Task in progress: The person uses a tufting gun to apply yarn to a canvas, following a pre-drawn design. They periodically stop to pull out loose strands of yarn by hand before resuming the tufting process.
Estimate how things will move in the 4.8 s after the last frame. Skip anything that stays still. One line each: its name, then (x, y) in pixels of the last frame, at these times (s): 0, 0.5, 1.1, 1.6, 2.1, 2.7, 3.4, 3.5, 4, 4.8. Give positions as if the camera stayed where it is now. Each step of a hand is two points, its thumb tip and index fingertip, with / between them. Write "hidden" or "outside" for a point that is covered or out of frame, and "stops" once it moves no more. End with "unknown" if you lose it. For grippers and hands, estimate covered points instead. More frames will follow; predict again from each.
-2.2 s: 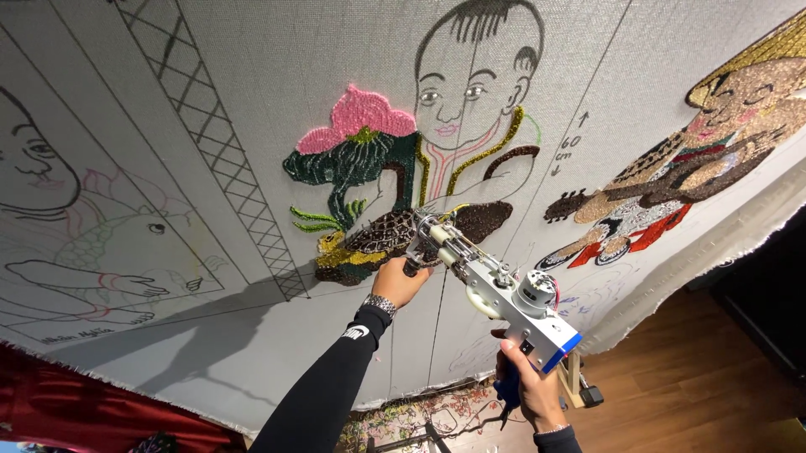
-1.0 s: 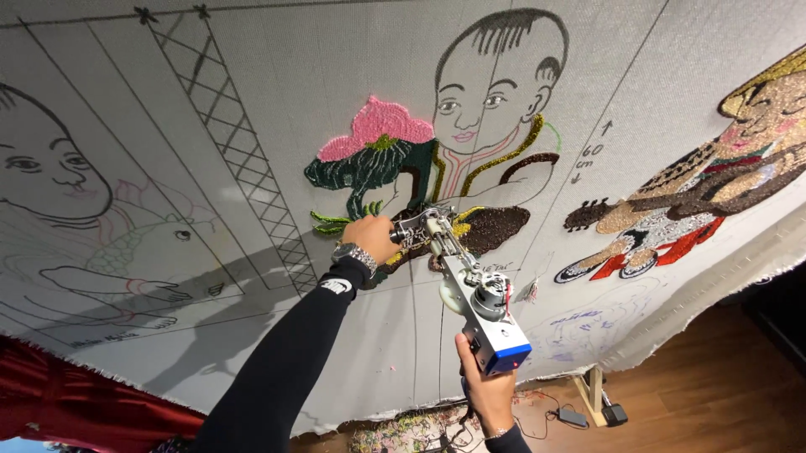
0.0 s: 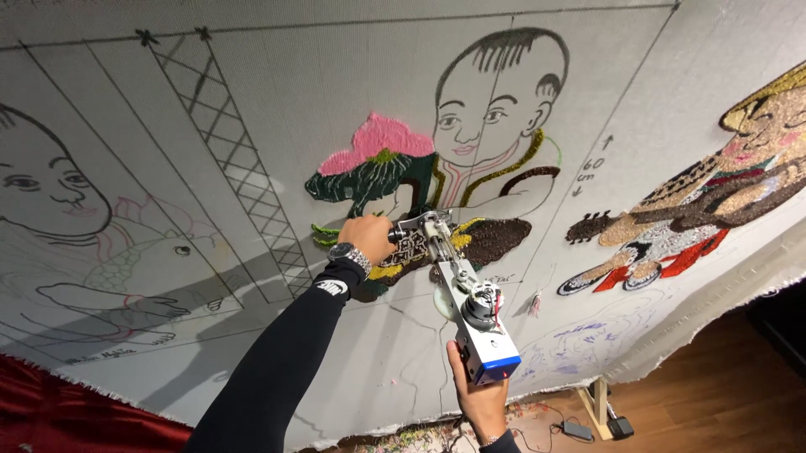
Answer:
white and blue tufting gun: (470, 306) (471, 303) (471, 302) (474, 296) (474, 293) (475, 292) (477, 286) (477, 285) (475, 283) (488, 293)
left hand: (391, 246)/(386, 235) (390, 241)/(385, 233) (390, 238)/(386, 227) (393, 232)/(386, 219) (393, 231)/(383, 222) (390, 228)/(384, 211) (392, 221)/(381, 208) (392, 221)/(380, 211) (392, 217)/(380, 205) (399, 223)/(388, 219)
right hand: (451, 351)/(460, 347) (450, 351)/(457, 347) (452, 350)/(459, 343) (452, 348)/(456, 337) (452, 346)/(458, 340) (452, 344)/(457, 343) (457, 352)/(449, 330) (455, 346)/(449, 329) (450, 337)/(459, 336) (463, 344)/(472, 335)

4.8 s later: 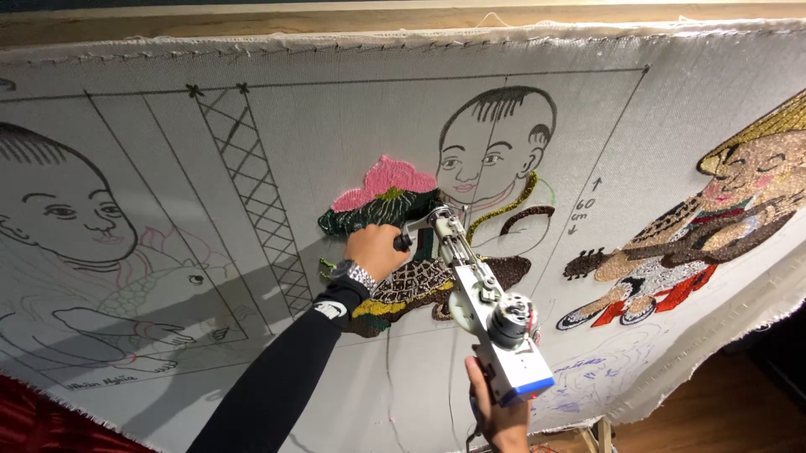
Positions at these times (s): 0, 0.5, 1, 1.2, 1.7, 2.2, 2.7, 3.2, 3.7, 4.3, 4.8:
white and blue tufting gun: (491, 315) (546, 325) (561, 333) (564, 338) (544, 340) (525, 344) (521, 336) (517, 330) (492, 320) (482, 327) (481, 328)
left hand: (407, 249)/(396, 245) (486, 294)/(488, 279) (489, 291)/(489, 296) (487, 291)/(488, 298) (483, 305)/(478, 311) (471, 317)/(460, 317) (466, 316)/(452, 314) (464, 310)/(451, 311) (436, 286)/(425, 293) (413, 285)/(403, 284) (412, 280)/(404, 277)
right hand: (470, 364)/(478, 355) (546, 388)/(543, 361) (564, 396)/(548, 368) (565, 404)/(549, 370) (548, 395)/(538, 372) (528, 394)/(523, 377) (521, 385)/(514, 369) (515, 376)/(510, 364) (484, 366)/(488, 362) (471, 371)/(476, 377) (470, 372)/(478, 371)

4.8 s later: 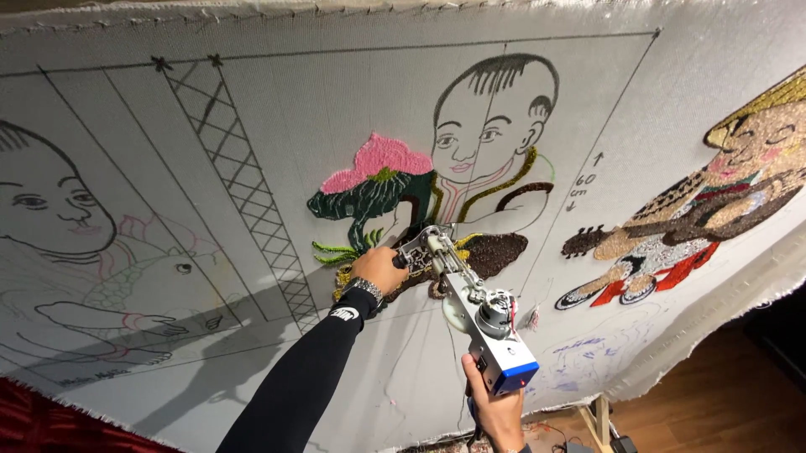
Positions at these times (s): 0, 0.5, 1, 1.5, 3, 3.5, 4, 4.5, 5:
white and blue tufting gun: (479, 317) (481, 314) (481, 313) (484, 310) (485, 303) (485, 302) (487, 300) (487, 300) (510, 308)
left hand: (408, 269)/(399, 266) (407, 263)/(398, 260) (406, 263)/(399, 261) (407, 258)/(399, 256) (405, 250)/(398, 244) (404, 246)/(396, 241) (404, 241)/(396, 242) (404, 238)/(396, 238) (432, 259)/(418, 259)
right hand: (467, 363)/(475, 362) (468, 357)/(472, 361) (467, 356)/(471, 363) (468, 355)/(470, 361) (467, 351)/(469, 360) (463, 349)/(466, 362) (463, 345)/(464, 363) (464, 347)/(464, 363) (500, 362)/(503, 339)

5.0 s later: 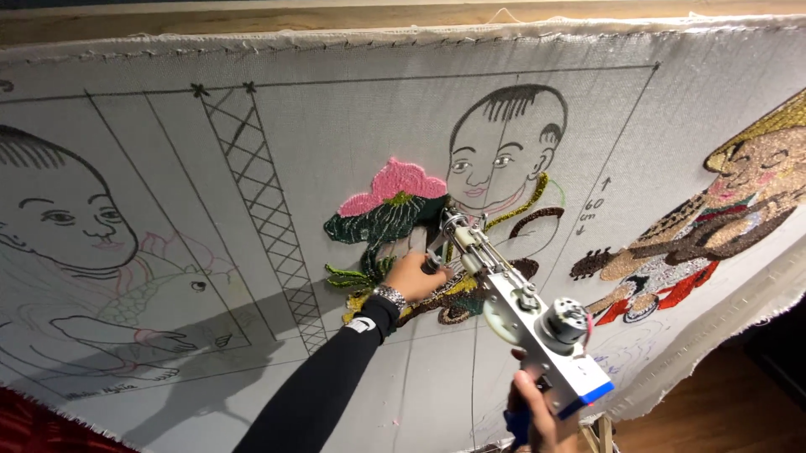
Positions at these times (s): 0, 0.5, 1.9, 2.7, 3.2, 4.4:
white and blue tufting gun: (524, 322) (565, 341) (544, 351) (537, 345) (544, 346) (511, 326)
left hand: (445, 274)/(430, 274) (495, 302)/(494, 303) (484, 321)/(475, 324) (478, 323)/(466, 322) (485, 325)/(472, 324) (445, 294)/(431, 302)
right hand: (518, 376)/(518, 353) (570, 403)/(558, 371) (551, 401)/(543, 381) (545, 391)/(539, 378) (556, 394)/(549, 382) (513, 368)/(515, 363)

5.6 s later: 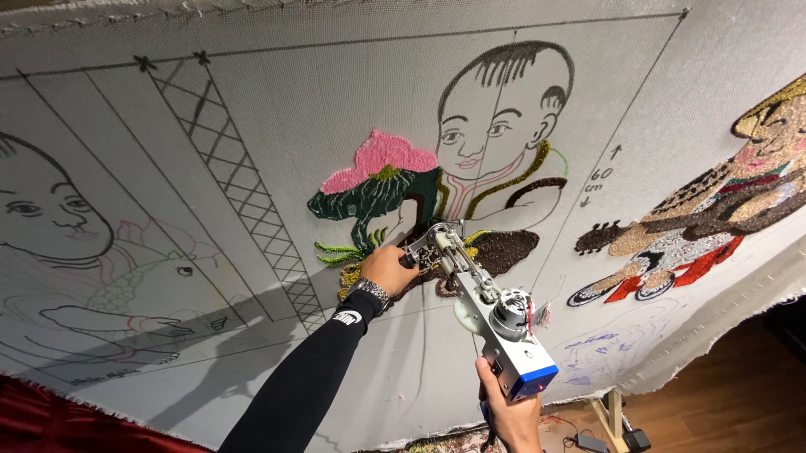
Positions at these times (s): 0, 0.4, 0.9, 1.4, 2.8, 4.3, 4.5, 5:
white and blue tufting gun: (491, 316) (493, 313) (496, 312) (498, 310) (499, 302) (500, 307) (501, 308) (560, 330)
left hand: (417, 267)/(408, 268) (417, 265)/(409, 263) (418, 262)/(410, 262) (417, 259)/(409, 258) (417, 249)/(406, 247) (413, 244)/(403, 244) (415, 243)/(404, 241) (480, 286)/(483, 263)
right hand: (481, 365)/(487, 369) (483, 361)/(490, 366) (483, 363)/(487, 370) (484, 362)/(492, 360) (485, 355)/(488, 363) (477, 357)/(479, 370) (479, 358)/(480, 375) (559, 397)/(544, 362)

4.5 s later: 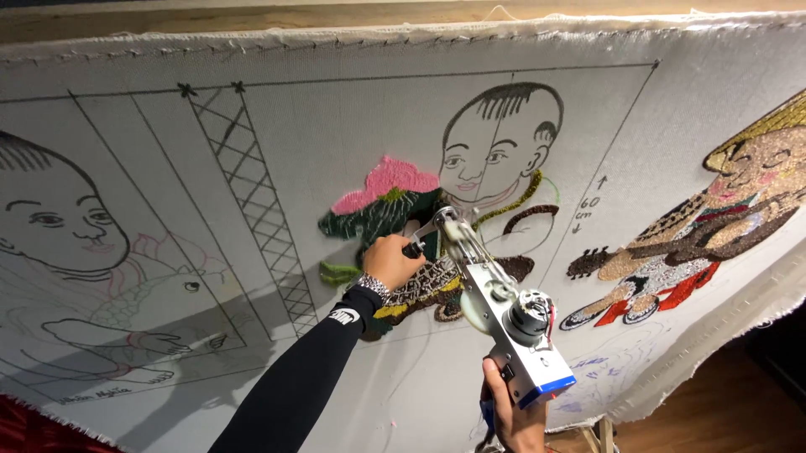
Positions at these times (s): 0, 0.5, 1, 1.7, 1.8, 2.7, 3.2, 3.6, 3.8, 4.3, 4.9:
white and blue tufting gun: (506, 317) (561, 338) (582, 354) (466, 321) (448, 324) (425, 336) (416, 338) (421, 340) (417, 338) (418, 339) (426, 346)
left hand: (424, 257)/(412, 255) (485, 297)/(487, 276) (500, 318)/(499, 314) (397, 336)/(400, 341) (380, 331)/(384, 347) (364, 341)/(364, 350) (360, 346)/(362, 357) (364, 346)/(365, 358) (362, 347)/(365, 367) (362, 348)/(364, 363) (369, 356)/(368, 368)
right hand: (487, 365)/(488, 381) (563, 400)/(546, 369) (609, 423)/(583, 387) (591, 286)/(527, 286) (528, 255)/(511, 257) (444, 217)/(449, 215) (442, 216)/(447, 217) (456, 234)/(462, 235) (451, 234)/(455, 233) (445, 240)/(449, 225) (447, 234)/(452, 228)

